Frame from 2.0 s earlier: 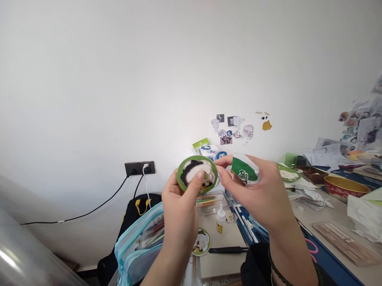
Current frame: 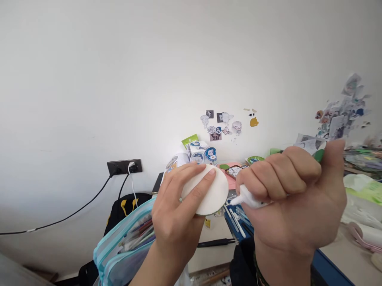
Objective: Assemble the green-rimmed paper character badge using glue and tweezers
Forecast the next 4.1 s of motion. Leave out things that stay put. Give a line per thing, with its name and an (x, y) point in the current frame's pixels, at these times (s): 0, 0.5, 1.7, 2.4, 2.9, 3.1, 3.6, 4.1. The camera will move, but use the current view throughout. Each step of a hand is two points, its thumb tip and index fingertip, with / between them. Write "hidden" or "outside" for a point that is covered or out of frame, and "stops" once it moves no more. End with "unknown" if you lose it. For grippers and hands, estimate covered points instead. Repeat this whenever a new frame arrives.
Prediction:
green-rimmed round paper badge: (205, 190) (209, 192) (211, 193) (209, 194) (209, 194) (209, 195) (208, 189) (218, 234)
white and green glue tube: (272, 191) (271, 192) (266, 194) (264, 201) (264, 203) (263, 206) (278, 193) (266, 225)
left hand: (198, 186)/(218, 176) (201, 187)/(217, 176) (202, 189)/(218, 177) (200, 191)/(219, 180) (198, 192)/(219, 180) (199, 193)/(219, 180) (199, 192)/(217, 179) (208, 242)/(222, 229)
right hand: (334, 138)/(312, 187) (351, 134)/(302, 187) (294, 143)/(301, 188) (307, 148)/(307, 196) (307, 150)/(307, 198) (302, 153)/(305, 197) (341, 129)/(317, 182) (286, 193)/(252, 215)

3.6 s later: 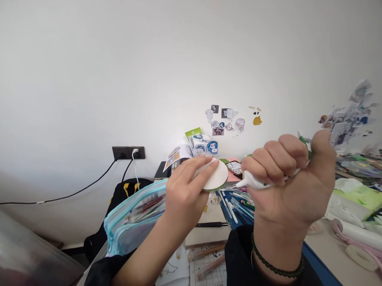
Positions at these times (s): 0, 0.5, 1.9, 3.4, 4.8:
green-rimmed round paper badge: (211, 174) (214, 217) (209, 225) stops
white and green glue tube: (272, 176) (259, 205) (202, 243) stops
left hand: (202, 176)/(219, 166) (204, 222)/(217, 214) (212, 233)/(220, 240) (208, 232)/(214, 237) (208, 226)/(226, 237)
right hand: (328, 125)/(305, 170) (278, 180)/(247, 197) (200, 243)/(199, 266) (198, 236)/(202, 256) (199, 245)/(188, 234)

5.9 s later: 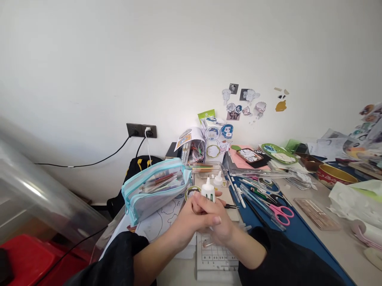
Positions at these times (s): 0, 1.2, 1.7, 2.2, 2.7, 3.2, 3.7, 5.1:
white and green glue tube: (208, 195) (209, 204) (210, 204) (211, 205) (207, 198) (187, 184) (209, 204) (216, 221)
left hand: (218, 215)/(220, 194) (214, 207)/(217, 215) unknown

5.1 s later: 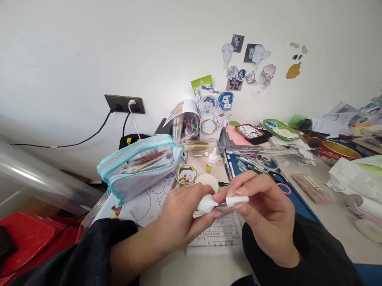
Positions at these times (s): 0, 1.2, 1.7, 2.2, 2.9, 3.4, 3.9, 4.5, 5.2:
white and green glue tube: (205, 206) (209, 197) (209, 200) (206, 197) (201, 192) (199, 200) (193, 192) (190, 185) (193, 198)
white glue cap with pin: (236, 200) (223, 192) (228, 194) (243, 184) (238, 191) (230, 196) (269, 178) (254, 194) (231, 221)
crumpled white tissue: (349, 178) (349, 178) (349, 178) (349, 178) (349, 178) (349, 178) (349, 178) (358, 173) (219, 190)
left hand: (220, 209)/(215, 200) (219, 201)/(209, 197) (220, 205)/(210, 202) (215, 200)/(206, 196) (215, 197)/(208, 197) (224, 202)/(220, 204) (216, 195)/(212, 194) (214, 185)/(206, 187) (221, 200)/(208, 212)
right hand: (236, 206)/(244, 198) (218, 191)/(222, 202) (228, 195)/(230, 203) (241, 184)/(242, 190) (234, 193)/(236, 197) (226, 197)/(235, 205) (276, 177)/(269, 188) (336, 168)/(339, 165) (234, 229)/(225, 228)

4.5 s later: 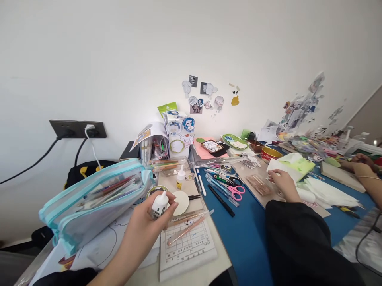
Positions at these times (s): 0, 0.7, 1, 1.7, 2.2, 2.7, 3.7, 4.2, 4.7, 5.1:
white and green glue tube: (159, 206) (162, 217) (161, 220) (169, 232) (163, 226) (167, 231) (159, 222) (165, 228) (161, 225) (165, 234)
white glue cap with pin: (212, 201) (194, 227) (197, 220) (196, 225) (206, 227) (201, 228) (209, 230) (196, 237) (252, 177) (213, 162)
crumpled white tissue: (281, 169) (184, 205) (179, 222) (178, 239) (179, 237) (186, 243) (173, 236) (181, 248) (246, 180) (243, 180)
left hand: (180, 201)/(174, 204) (185, 212)/(176, 226) (182, 219)/(179, 230) (184, 229)/(184, 234) (179, 224)/(175, 237) (192, 236)/(184, 236) (187, 227)/(173, 234) (193, 231)/(185, 233) (181, 217)/(162, 237) (177, 228)/(158, 242)
right hand: (269, 168)/(271, 166) (196, 233)/(190, 235) (199, 224)/(193, 226) (198, 230)/(193, 232) (205, 228)/(208, 245) (201, 232)/(198, 240) (211, 232)/(203, 236) (196, 233)/(194, 249) (249, 177)/(252, 181) (213, 166)/(213, 166)

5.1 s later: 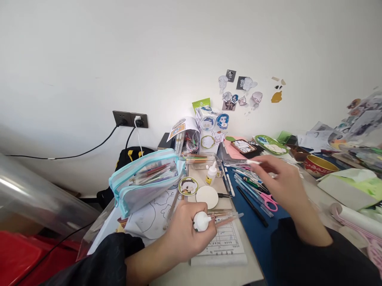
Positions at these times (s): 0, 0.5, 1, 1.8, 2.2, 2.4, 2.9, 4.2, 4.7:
white and green glue tube: (201, 222) (208, 226) (209, 234) (210, 237) (211, 235) (210, 230) (208, 229) (204, 219) (208, 219)
white glue cap with pin: (252, 162) (228, 187) (233, 216) (236, 226) (236, 225) (237, 224) (234, 226) (216, 214) (221, 212)
left hand: (212, 220)/(196, 227) (214, 229)/(204, 232) (215, 237)/(210, 236) (217, 242)/(212, 241) (217, 239)/(213, 240) (215, 233)/(211, 237) (211, 228)/(205, 232) (211, 218)/(204, 223) (210, 221)/(205, 225)
right hand: (253, 166)/(251, 166) (227, 190)/(225, 191) (234, 221)/(238, 217) (237, 235)/(245, 230) (236, 234)/(246, 230) (237, 230)/(242, 232) (238, 229)/(232, 235) (213, 216)/(218, 224) (218, 216)/(221, 223)

